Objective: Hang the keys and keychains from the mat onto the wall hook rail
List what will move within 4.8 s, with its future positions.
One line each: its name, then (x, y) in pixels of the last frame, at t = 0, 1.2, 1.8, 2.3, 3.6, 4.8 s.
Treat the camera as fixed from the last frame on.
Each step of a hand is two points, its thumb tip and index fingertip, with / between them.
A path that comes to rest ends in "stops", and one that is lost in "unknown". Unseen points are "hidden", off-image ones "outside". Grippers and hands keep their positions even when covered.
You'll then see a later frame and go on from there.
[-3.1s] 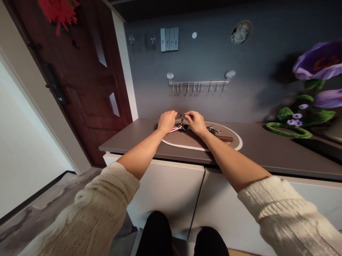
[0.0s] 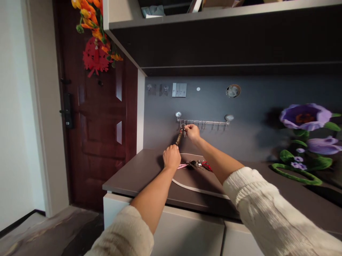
keys with pink loop keychain: (183, 166) (183, 166) (183, 166) (183, 166) (189, 162) (193, 161)
left hand: (177, 147)/(176, 150) (174, 147)/(174, 150) (183, 154)/(183, 155) (188, 164)/(190, 163) (186, 154)/(188, 156) (190, 153)/(190, 155)
right hand: (184, 126)/(184, 128) (185, 131)/(183, 131) (195, 153)/(193, 153) (195, 162)/(193, 164) (191, 163)/(191, 161) (195, 154)/(195, 156)

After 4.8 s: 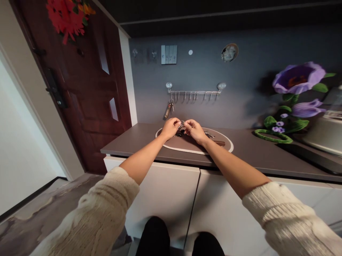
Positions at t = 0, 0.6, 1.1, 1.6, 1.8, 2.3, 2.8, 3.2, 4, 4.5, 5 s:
keys with pink loop keychain: (182, 128) (180, 126) (174, 123) (172, 110) (174, 108) (173, 106) (174, 108) stops
left hand: (180, 122)/(181, 124) (179, 120)/(179, 124) (173, 115)/(175, 118) (165, 115)/(168, 119) (167, 117)/(169, 120) (169, 117)/(171, 122) (169, 118)/(171, 122) (169, 118)/(171, 122) (171, 122)/(172, 125) (179, 132)/(180, 132) (179, 134)/(181, 134)
right hand: (184, 122)/(185, 125) (182, 123)/(183, 124) (177, 115)/(178, 117) (177, 102)/(178, 105) (178, 99)/(179, 102) (178, 97)/(177, 100) (178, 101)/(178, 101) (178, 102)/(178, 104) (184, 104)/(183, 104) (187, 128)/(186, 126) (186, 132)/(184, 132)

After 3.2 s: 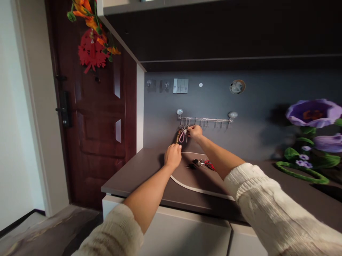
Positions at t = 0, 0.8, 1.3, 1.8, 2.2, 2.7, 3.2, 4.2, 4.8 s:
small black-headed key: hidden (193, 166) (193, 166) (196, 164) (195, 164) (193, 161) (195, 164) (197, 162) (200, 145)
left hand: (180, 146)/(181, 150) (182, 151)/(183, 154) (191, 163)/(192, 162) (192, 166)/(193, 166) (190, 162)/(190, 163) (190, 157)/(190, 158) stops
right hand: (187, 128)/(187, 130) (195, 132)/(194, 131) (200, 159)/(199, 157) (198, 163)/(197, 163) (195, 163)/(196, 164) (192, 165)/(193, 162) (194, 159)/(193, 160) (199, 157)/(199, 159) (201, 141)/(201, 143)

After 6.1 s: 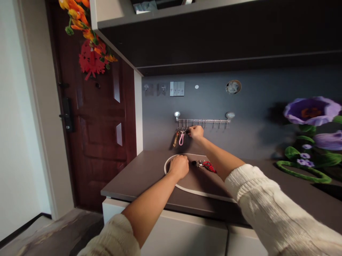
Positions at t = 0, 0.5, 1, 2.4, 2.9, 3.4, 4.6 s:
small black-headed key: (194, 163) (194, 163) (194, 163) (193, 164) (196, 164) (196, 164) (201, 158)
left hand: (187, 160)/(186, 163) (186, 160)/(185, 163) (186, 162)/(185, 164) (189, 160)/(190, 161) (192, 158)/(195, 160) (191, 157)/(194, 160) (189, 158)/(190, 159)
right hand: (190, 128)/(188, 129) (192, 131)/(190, 132) (198, 147)/(195, 147) (201, 163)/(198, 164) (200, 163)/(197, 159) (199, 162)/(196, 160) (203, 154)/(201, 155)

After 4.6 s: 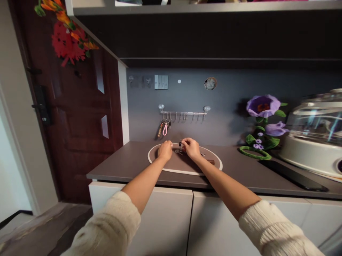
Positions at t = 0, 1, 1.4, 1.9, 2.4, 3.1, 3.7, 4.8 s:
small black-headed key: (181, 144) (176, 120) (176, 121) stops
left hand: (171, 145)/(172, 146) (172, 147)/(173, 149) (172, 147)/(173, 149) (172, 147)/(173, 149) (173, 147)/(174, 150) (177, 149)/(176, 150) (175, 148)/(175, 151) (175, 142)/(177, 143)
right hand: (182, 141)/(181, 142) (178, 118)/(176, 119) (178, 118)/(176, 119) (178, 121)/(177, 120) (178, 127)/(178, 127) (184, 147)/(183, 148) (184, 148)/(182, 150) (180, 145)/(178, 145)

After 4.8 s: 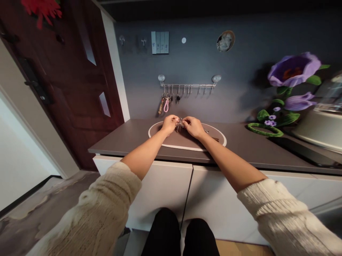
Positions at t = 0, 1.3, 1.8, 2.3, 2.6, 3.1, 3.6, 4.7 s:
bunch of silver keys: (180, 124) (186, 114) (186, 98) (184, 98) (185, 98) stops
left hand: (178, 119)/(180, 120) (179, 120)/(180, 123) (178, 122)/(179, 126) (179, 123)/(180, 127) (180, 123)/(180, 127) (180, 123)/(181, 127) (182, 124)/(182, 127) (183, 124)/(184, 125)
right hand: (183, 122)/(181, 122) (189, 111)/(188, 113) (190, 96)/(188, 97) (188, 93)/(185, 95) (188, 95)/(186, 96) (189, 98)/(186, 100) (191, 111)/(190, 113) (192, 122)/(191, 125)

